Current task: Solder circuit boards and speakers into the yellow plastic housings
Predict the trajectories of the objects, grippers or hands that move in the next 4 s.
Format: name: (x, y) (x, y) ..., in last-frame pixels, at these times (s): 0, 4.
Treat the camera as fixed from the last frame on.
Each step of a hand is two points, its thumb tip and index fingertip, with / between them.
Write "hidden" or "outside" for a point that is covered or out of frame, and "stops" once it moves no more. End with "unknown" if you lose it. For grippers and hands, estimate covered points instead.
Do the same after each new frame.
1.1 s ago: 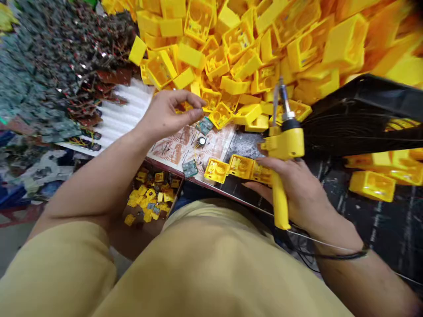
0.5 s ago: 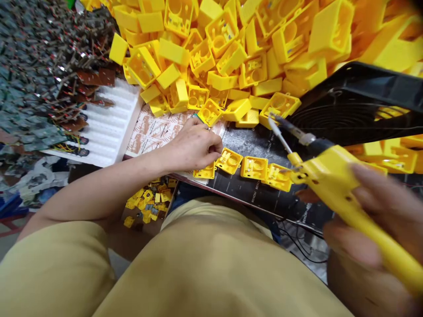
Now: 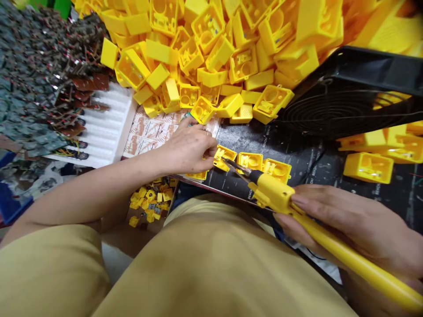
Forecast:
yellow soldering gun: (274, 194) (297, 146)
yellow plastic housing: (225, 158) (221, 149)
left hand: (210, 156)/(205, 160) (231, 178)/(239, 156)
right hand: (280, 212)/(288, 202) (254, 183)/(259, 167)

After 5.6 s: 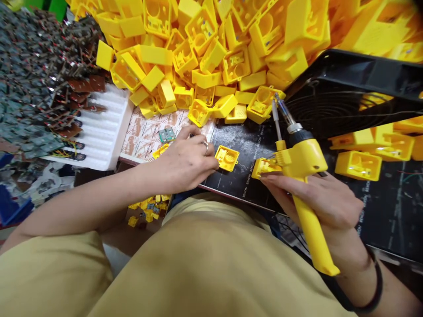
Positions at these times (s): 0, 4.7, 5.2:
yellow soldering gun: (301, 163) hidden (292, 189)
left hand: (212, 166)/(209, 167) (225, 147)/(220, 148) (223, 147)/(220, 148)

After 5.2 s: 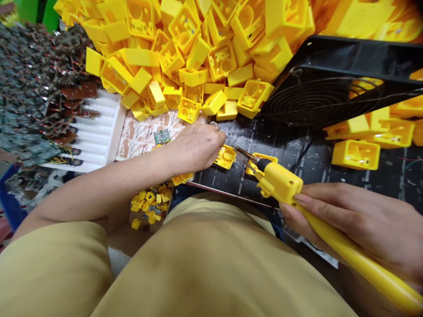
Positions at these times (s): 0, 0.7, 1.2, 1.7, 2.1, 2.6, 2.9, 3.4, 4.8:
yellow soldering gun: (280, 183) (324, 171) (277, 155) (262, 148) (252, 149) (227, 143) (238, 145) (239, 145) (268, 144)
yellow plastic housing: (225, 157) (213, 159) hidden hidden hidden hidden hidden hidden hidden
yellow plastic housing: (260, 165) (260, 165) (253, 168) (237, 164) (234, 166) hidden hidden hidden hidden
yellow plastic housing: (189, 109) (189, 109) (189, 109) (208, 156) (215, 167) (214, 163) (221, 165) (222, 163) (252, 166)
yellow plastic housing: hidden hidden hidden hidden hidden hidden (184, 149) (195, 169) (222, 165)
yellow plastic housing: hidden hidden hidden hidden hidden hidden (150, 122) (169, 128) (204, 167)
left hand: (215, 145)/(212, 147) (214, 168)/(224, 156) unknown
right hand: (287, 198)/(290, 205) (286, 193)/(296, 181) (250, 179)/(251, 170) (242, 178)/(240, 166) (236, 179)/(231, 167) (211, 171)/(208, 159) (219, 179)/(216, 161) (224, 173)/(219, 160) (247, 174)/(244, 154)

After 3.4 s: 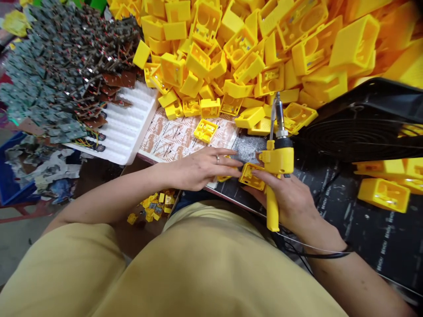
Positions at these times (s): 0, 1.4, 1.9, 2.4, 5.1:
yellow soldering gun: (277, 162) (300, 166) (291, 163) (278, 158) (261, 202)
yellow plastic housing: (253, 176) (277, 184) (272, 184) (266, 184) (280, 184)
yellow plastic housing: (223, 177) (250, 177) stops
yellow plastic housing: (206, 131) (230, 176) (231, 170) (231, 170) (219, 175)
green circuit board with speaker: hidden hidden hidden (46, 101) (202, 123)
left hand: (215, 170)/(239, 174) (232, 185)/(247, 163) (87, 117)/(91, 110) (19, 97)/(40, 91) (210, 166)/(207, 166)
right hand: (251, 186)/(254, 173) (270, 190)/(272, 171) unknown

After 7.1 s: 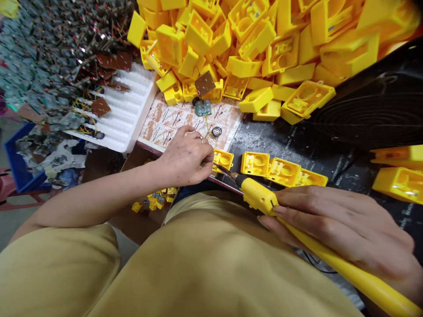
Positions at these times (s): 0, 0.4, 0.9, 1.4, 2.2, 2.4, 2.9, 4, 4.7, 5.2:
yellow soldering gun: (269, 192) (260, 197) (365, 166) (308, 143) (333, 148) (318, 166) (292, 197) hidden hidden hidden
yellow plastic housing: (256, 164) (256, 164) (256, 164) (257, 163) (240, 159) (241, 160) (244, 160) stops
left hand: (208, 162)/(204, 165) (208, 161)/(205, 164) (208, 162)/(204, 165) (192, 121)/(202, 120) (226, 144)/(226, 145) (230, 147)/(228, 150) (232, 149)/(227, 151) (229, 148)/(228, 152) (230, 155)/(222, 156) (228, 155)/(221, 157)

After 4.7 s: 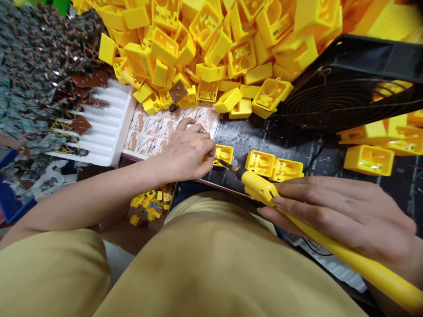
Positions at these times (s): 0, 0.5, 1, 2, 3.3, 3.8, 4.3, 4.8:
yellow soldering gun: hidden hidden (315, 151) (256, 150) (301, 161) (274, 148) (278, 171) (284, 200)
yellow plastic housing: (288, 170) (288, 170) (285, 166) hidden (258, 174) (256, 176) (258, 172) (258, 172)
yellow plastic housing: (260, 163) (260, 163) (260, 163) (235, 164) (232, 167) (232, 166) (231, 162) (231, 162)
brown circuit board with speaker: (178, 91) (178, 91) (178, 91) (164, 83) hidden hidden hidden hidden
left hand: (210, 155)/(205, 158) (210, 156)/(204, 158) (211, 156)/(205, 158) (175, 114)/(179, 95) (208, 162)/(212, 155) (210, 156)/(209, 160) (218, 159)/(216, 161) (220, 158)/(215, 159)

